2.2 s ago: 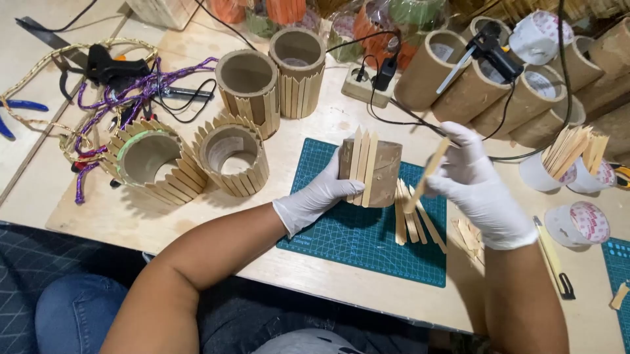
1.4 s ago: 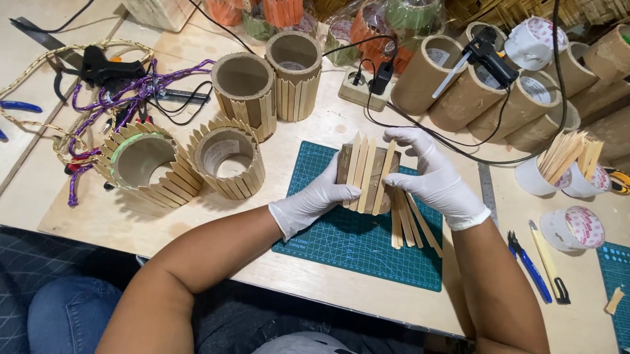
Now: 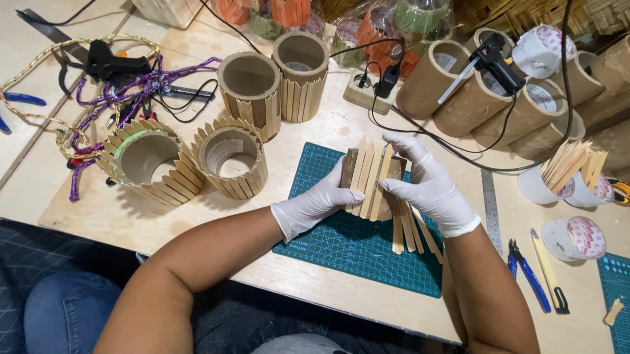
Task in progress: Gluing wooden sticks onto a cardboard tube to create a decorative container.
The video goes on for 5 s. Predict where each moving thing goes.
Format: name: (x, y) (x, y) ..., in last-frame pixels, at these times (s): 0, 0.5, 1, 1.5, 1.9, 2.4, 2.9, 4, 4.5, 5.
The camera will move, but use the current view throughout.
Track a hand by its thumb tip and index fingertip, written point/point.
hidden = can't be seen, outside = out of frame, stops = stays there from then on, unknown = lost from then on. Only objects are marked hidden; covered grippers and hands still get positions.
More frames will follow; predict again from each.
left hand: (369, 198)/(363, 149) (369, 196)/(361, 148) (374, 206)/(364, 148) (375, 208)/(364, 148) (374, 212)/(364, 149) (375, 212)/(364, 148) stops
right hand: (374, 187)/(385, 132) (383, 186)/(405, 131) (365, 228)/(383, 194) (365, 226)/(379, 196) (364, 231)/(382, 195) (368, 228)/(381, 195) (366, 227)/(381, 195) (363, 229)/(384, 191) stops

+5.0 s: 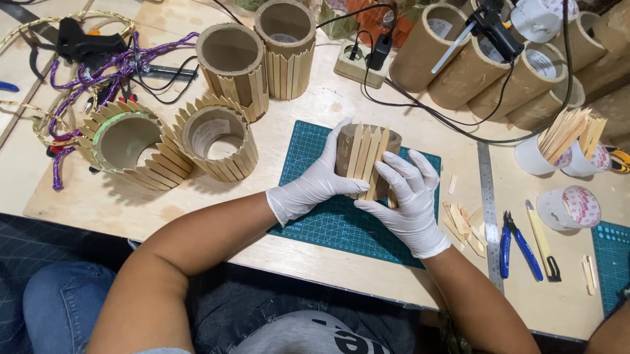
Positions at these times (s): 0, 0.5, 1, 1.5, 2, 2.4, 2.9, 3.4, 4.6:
black hot glue gun: (493, 31) (493, 31) (491, 23) (479, 108) (439, 128) (437, 133) (437, 128) (450, 162) (417, 152)
right hand: (357, 202)/(378, 164) (462, 102)/(459, 89) (488, 43)/(522, 28) (433, 132)/(451, 127) (392, 144)/(409, 138) (386, 140)/(406, 141) (390, 140)/(409, 131) (392, 170)/(402, 164) (369, 160)/(393, 144)

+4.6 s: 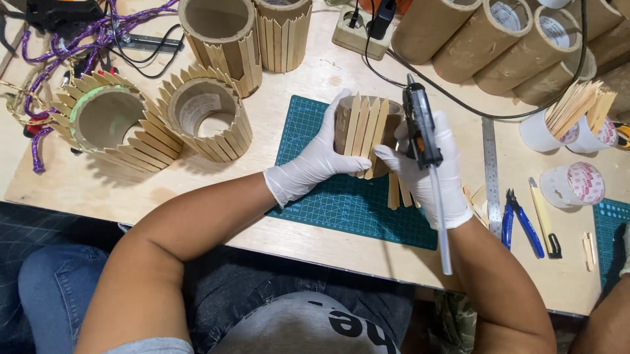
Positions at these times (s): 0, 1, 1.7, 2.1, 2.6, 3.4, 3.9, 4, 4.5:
cardboard tube partly covered with sticks: (368, 137) (364, 137) (364, 137) (366, 136) (366, 135) (366, 129) (354, 121) (354, 124) (355, 127)
pointed wooden stick: (377, 139) (365, 137) (366, 136) (367, 136) (368, 136) (376, 139) (360, 122) (361, 125) (362, 128)
black hot glue gun: (421, 126) (427, 160) (424, 156) (424, 156) (425, 156) (422, 167) (528, 21) outside outside
left hand: (372, 171)/(348, 92) (360, 166)/(346, 97) (361, 165)/(345, 96) (362, 167)/(347, 97) (363, 166)/(346, 95) (373, 170)/(344, 82) (359, 146)/(334, 82) (358, 149)/(335, 82) (360, 155)/(333, 80)
right hand: (368, 135)/(395, 118) (394, 182)/(405, 167) (393, 178)/(405, 170) (395, 179)/(405, 168) (398, 178)/(409, 168) (425, 176)/(433, 173) (506, 58)/(515, 36) (484, 19)/(502, 7) (471, 79)/(455, 78)

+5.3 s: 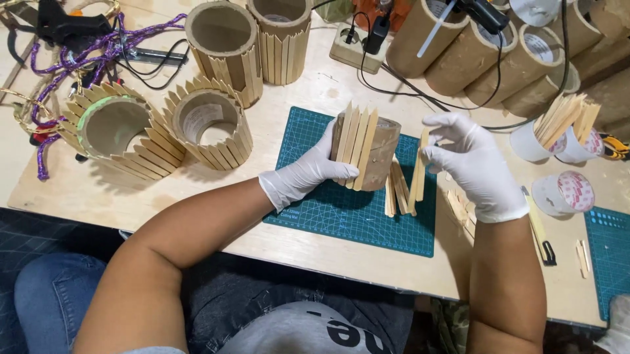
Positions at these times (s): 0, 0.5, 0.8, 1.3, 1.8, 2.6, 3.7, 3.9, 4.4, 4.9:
pointed wooden stick: (418, 169) (426, 171) (391, 161) (379, 154) (379, 154) stops
right hand: (424, 152)/(425, 125) (436, 148)/(437, 135) (397, 143)/(402, 121) (380, 125)/(389, 106) (379, 125)/(389, 105) (376, 124)/(385, 107) stops

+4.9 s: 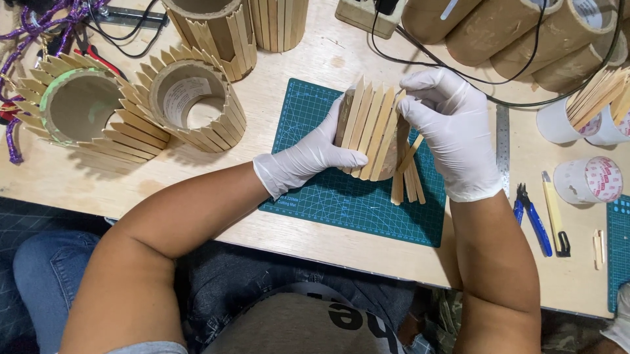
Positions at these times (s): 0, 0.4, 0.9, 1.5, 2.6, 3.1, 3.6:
right hand: (388, 101)/(400, 81) (413, 122)/(426, 91) (387, 169)/(405, 137) (378, 167)/(396, 135) (369, 174)/(396, 130) (368, 173)/(398, 127) (380, 168)/(391, 137)

